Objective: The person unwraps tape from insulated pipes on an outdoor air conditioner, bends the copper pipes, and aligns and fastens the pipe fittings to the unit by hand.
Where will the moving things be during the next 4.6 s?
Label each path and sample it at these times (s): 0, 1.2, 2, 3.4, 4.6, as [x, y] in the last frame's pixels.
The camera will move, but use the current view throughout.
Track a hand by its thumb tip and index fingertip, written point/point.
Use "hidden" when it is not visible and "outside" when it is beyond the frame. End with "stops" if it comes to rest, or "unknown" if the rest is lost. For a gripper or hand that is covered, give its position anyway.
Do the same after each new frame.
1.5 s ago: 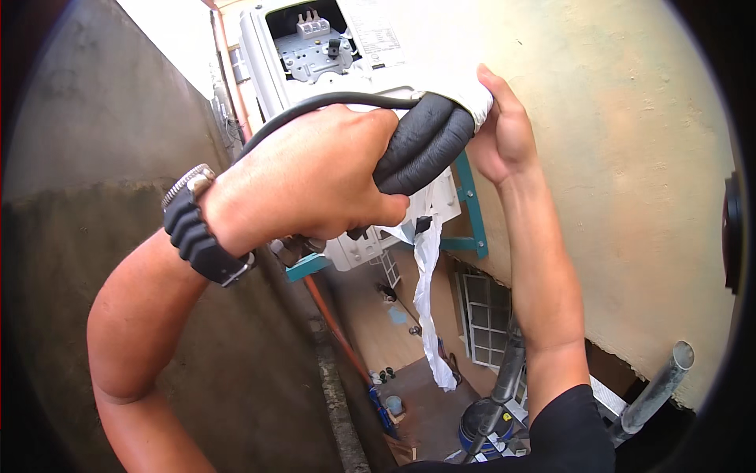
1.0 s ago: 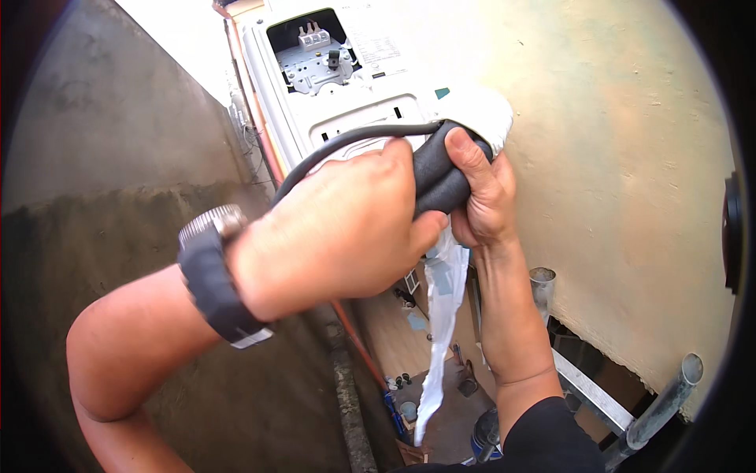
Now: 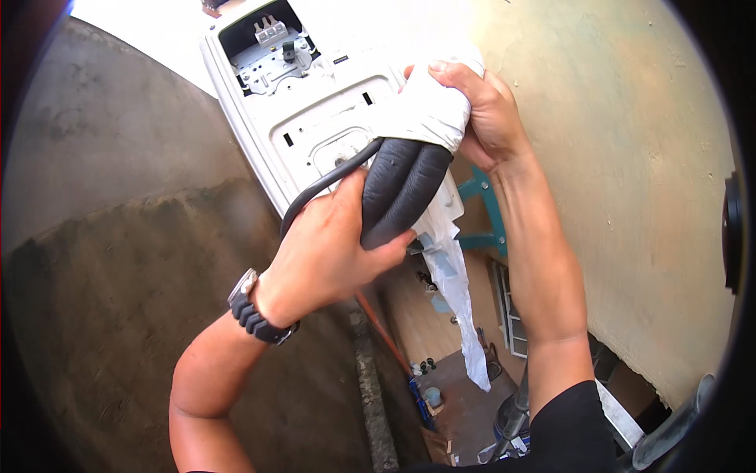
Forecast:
black insulated copper pipe bundle with white tape: [405, 175] [405, 132] [440, 139] [361, 76] hidden
left hand: [402, 241]/[366, 183] [413, 189]/[374, 119] [427, 242]/[406, 152] [444, 13]/[428, 24] [440, 76]/[399, 47]
right hand: [437, 67]/[418, 68] [410, 57]/[391, 52] [451, 69]/[430, 65] [318, 154]/[406, 94] [401, 139]/[415, 99]

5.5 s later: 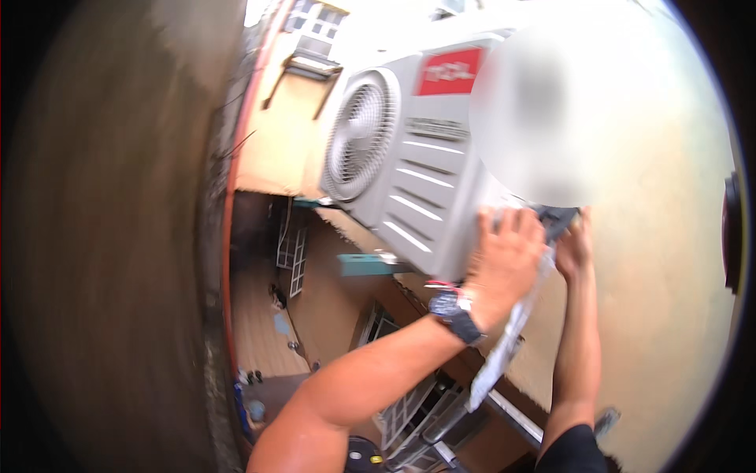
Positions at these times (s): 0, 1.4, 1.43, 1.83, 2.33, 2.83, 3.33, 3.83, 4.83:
black insulated copper pipe bundle with white tape: [555, 219] [547, 217] [548, 217] [535, 213] [534, 210] [538, 211] [544, 195] [552, 195] [551, 187]
left hand: [541, 246]/[532, 228] [542, 241]/[536, 214] [541, 240]/[538, 215] [535, 242]/[528, 204] [530, 211]/[527, 197] [539, 213]/[535, 200] [540, 189]/[534, 180] [550, 231]/[538, 184] [545, 212]/[530, 184]
right hand: [586, 206]/[558, 201] [561, 170]/[575, 164] [563, 170]/[577, 164] [558, 170]/[566, 166] [555, 170]/[563, 166] [557, 171]/[565, 165] [513, 233]/[556, 211] [535, 218]/[550, 212] [538, 217]/[552, 219]

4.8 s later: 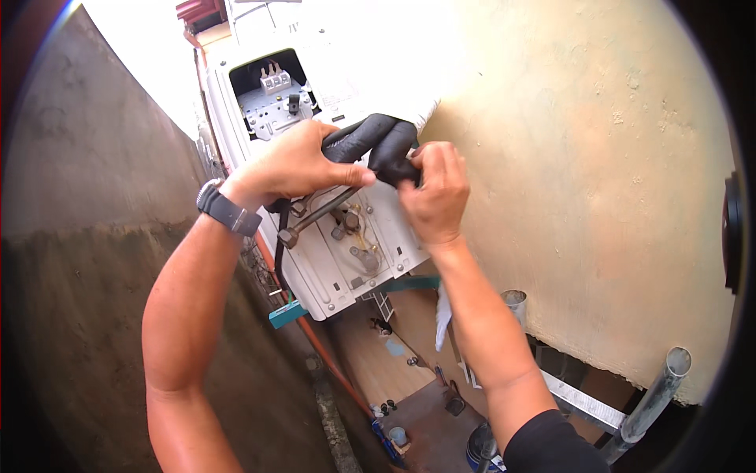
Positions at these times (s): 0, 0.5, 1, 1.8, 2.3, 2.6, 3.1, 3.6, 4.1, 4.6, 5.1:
black insulated copper pipe bundle with white tape: [376, 140] [376, 140] [381, 137] [366, 137] [368, 148] [371, 145] [374, 149] [366, 153] [359, 154] [348, 154] [350, 161]
left hand: [364, 181]/[343, 162] [376, 177]/[353, 155] [389, 158]/[366, 131] [372, 160]/[353, 134] [363, 156]/[340, 162] [368, 158]/[337, 152] [365, 153]/[341, 159] [348, 139]/[345, 123] [351, 180]/[328, 150] [304, 204]/[300, 187] [324, 195]/[311, 198]
right hand: [406, 173]/[416, 165] [432, 138]/[435, 133] [406, 186]/[410, 164] [422, 147]/[419, 134] [426, 160]/[423, 144] [428, 167]/[429, 150] [407, 171]/[416, 158] [380, 157]/[384, 166] [379, 152]/[390, 155] [375, 150]/[390, 150] [377, 170]/[403, 149]

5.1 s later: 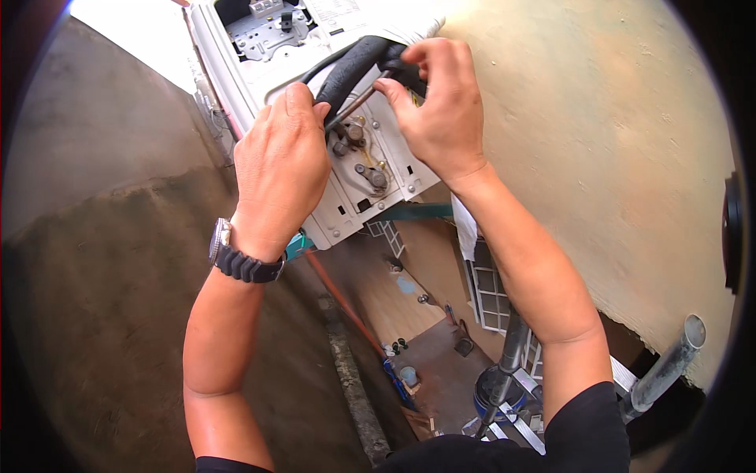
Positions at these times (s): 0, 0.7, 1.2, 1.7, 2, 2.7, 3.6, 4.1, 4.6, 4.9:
black insulated copper pipe bundle with white tape: [352, 71] [336, 83] [347, 48] [349, 31] [349, 54] [358, 57] [357, 61] [357, 44] hidden hidden
left hand: [324, 107]/[309, 113] [316, 62]/[311, 80] [332, 82]/[305, 61] [287, 54]/[294, 28] [328, 140]/[324, 112] [351, 136]/[335, 146] [344, 142]/[329, 145] [291, 156]/[279, 126] [391, 274]/[391, 255] [465, 418]/[468, 416]
right hand: [383, 81]/[412, 58] [335, 69]/[327, 54] [361, 108]/[361, 87] [369, 109]/[369, 96] [379, 112]/[373, 92] [372, 120]/[384, 91] [376, 131]/[376, 90] [455, 294]/[459, 285] [518, 469]/[509, 472] outside

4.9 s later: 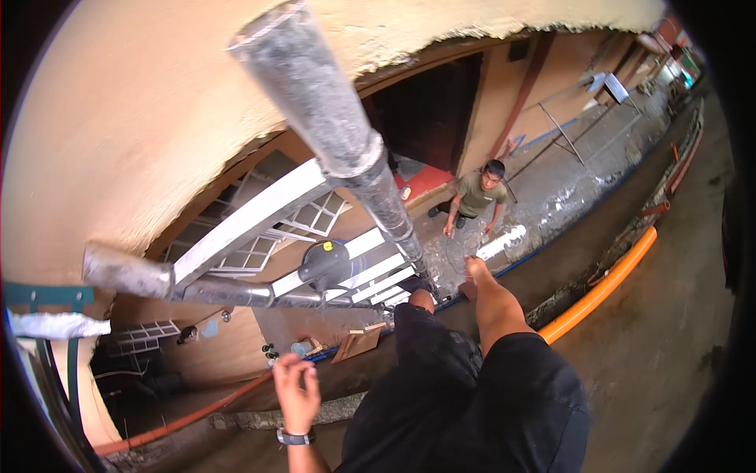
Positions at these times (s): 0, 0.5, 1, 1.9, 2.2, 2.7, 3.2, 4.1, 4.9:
left hand: [311, 371]/[309, 368] [343, 367]/[341, 363] [361, 372]/[359, 369] unknown
right hand: [464, 254]/[462, 260] [481, 263]/[466, 270] [478, 246]/[453, 245] [63, 404]/[70, 395] unknown

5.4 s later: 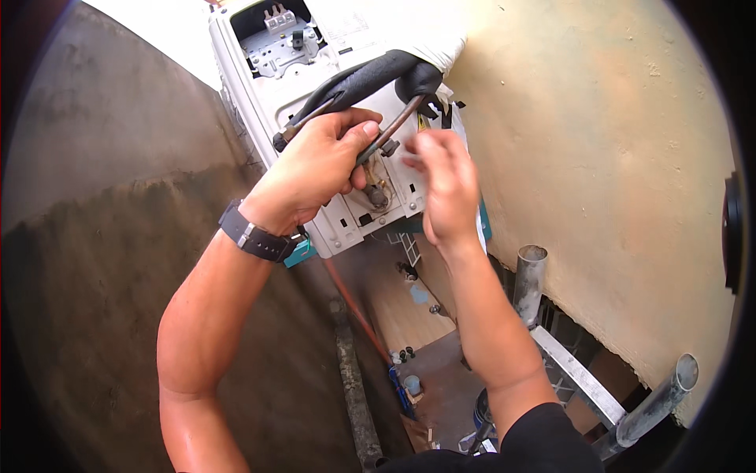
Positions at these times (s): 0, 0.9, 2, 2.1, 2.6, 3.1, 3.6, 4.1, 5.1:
black insulated copper pipe bundle with white tape: [376, 76] [368, 84] [372, 82] [370, 83] [377, 83] [359, 76] [373, 87] [378, 94] [367, 92]
small metal pipe cutter: [385, 149] [385, 154] [389, 153] [392, 151] [390, 156] hidden hidden hidden [370, 151]
left hand: [374, 123]/[379, 126] [378, 129]/[382, 131] [379, 128]/[386, 132] [376, 129]/[384, 133] [373, 131]/[381, 135] [367, 126]/[375, 130] [392, 144]/[380, 137] [378, 156]/[383, 123] [385, 160]/[361, 137]
right hand: [420, 139]/[409, 134] [395, 167]/[410, 145] [394, 166]/[402, 162] [395, 164]/[410, 154] [386, 170]/[397, 157] [392, 143]/[384, 158] [405, 146]/[388, 166] [378, 127]/[394, 118] [403, 149]/[394, 186]

